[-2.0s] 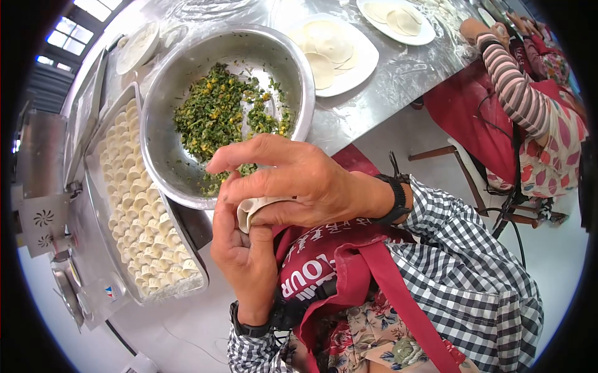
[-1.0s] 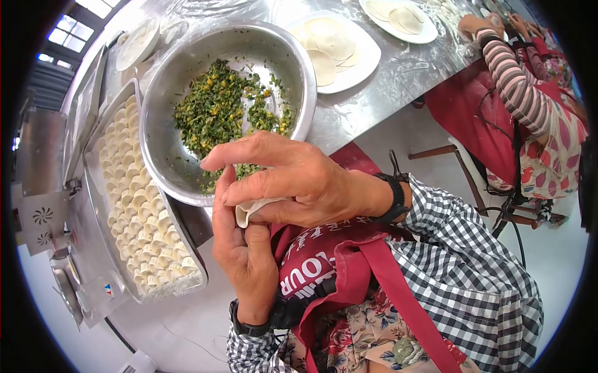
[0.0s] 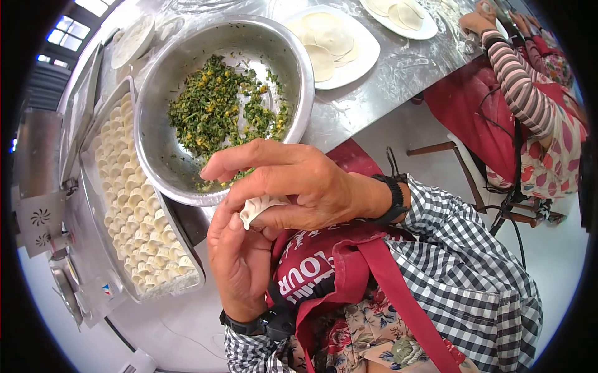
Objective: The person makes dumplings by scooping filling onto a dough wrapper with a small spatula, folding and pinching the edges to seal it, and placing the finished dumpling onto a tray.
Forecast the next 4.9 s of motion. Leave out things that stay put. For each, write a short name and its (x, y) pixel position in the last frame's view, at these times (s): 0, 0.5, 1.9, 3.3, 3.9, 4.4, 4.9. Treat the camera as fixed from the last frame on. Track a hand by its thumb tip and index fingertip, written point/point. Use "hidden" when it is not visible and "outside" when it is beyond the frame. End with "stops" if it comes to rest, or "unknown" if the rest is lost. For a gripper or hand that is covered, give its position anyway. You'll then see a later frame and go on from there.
dumpling: (258, 208) (256, 209) (267, 220) (250, 209) (252, 219) stops
left hand: (230, 220)/(242, 179) (241, 226)/(249, 184) (197, 234)/(241, 195) (233, 221)/(240, 181) (231, 220)/(238, 179) (228, 218)/(234, 175) (219, 217)/(232, 181)
right hand: (255, 219)/(239, 212) (255, 214)/(251, 208) (262, 238)/(250, 232) (253, 225)/(244, 216) (251, 229)/(242, 221) (254, 226)/(247, 216) (248, 236)/(238, 217)

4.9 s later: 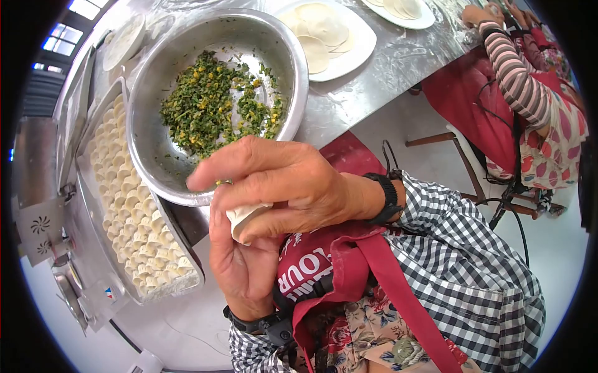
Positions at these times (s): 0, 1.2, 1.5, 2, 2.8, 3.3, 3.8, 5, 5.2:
dumpling: (244, 218) (239, 222) (237, 229) (239, 227) (250, 223) (242, 220) (237, 216) (251, 217) (262, 228)
left hand: (212, 217)/(224, 179) (202, 215)/(222, 178) (205, 216)/(220, 176) (206, 216)/(223, 176) (216, 223)/(222, 186) (209, 219)/(218, 188) (207, 220)/(210, 196) (200, 215)/(240, 177) (206, 209)/(251, 175)
right hand: (241, 236)/(230, 216) (240, 243)/(225, 201) (237, 244)/(226, 212) (237, 241)/(227, 212) (245, 229)/(235, 221) (252, 232)/(239, 211) (257, 216)/(263, 209) (264, 233)/(260, 225) (255, 231)/(252, 227)

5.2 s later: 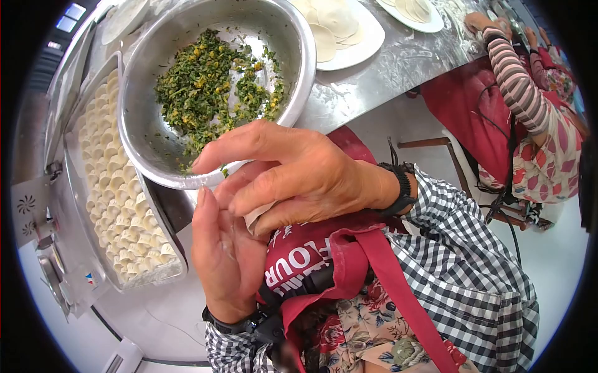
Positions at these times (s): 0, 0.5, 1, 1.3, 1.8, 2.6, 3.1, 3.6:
dumpling: (257, 214) (253, 203) (256, 212) (258, 212) (257, 209) (256, 202) (245, 197) (242, 222)
left hand: (196, 190)/(248, 157) (199, 183)/(254, 155) (209, 181)/(263, 162) (215, 179)/(263, 165) (219, 179)/(263, 163) (199, 183)/(251, 156) (187, 189)/(225, 150) (183, 198)/(210, 159)
right hand: (250, 217)/(247, 211) (260, 223)/(262, 215) (268, 227)/(272, 216) (266, 222)/(272, 215) (269, 225)/(273, 223) (260, 216)/(253, 210) (251, 224)/(240, 202) (246, 236)/(238, 198)

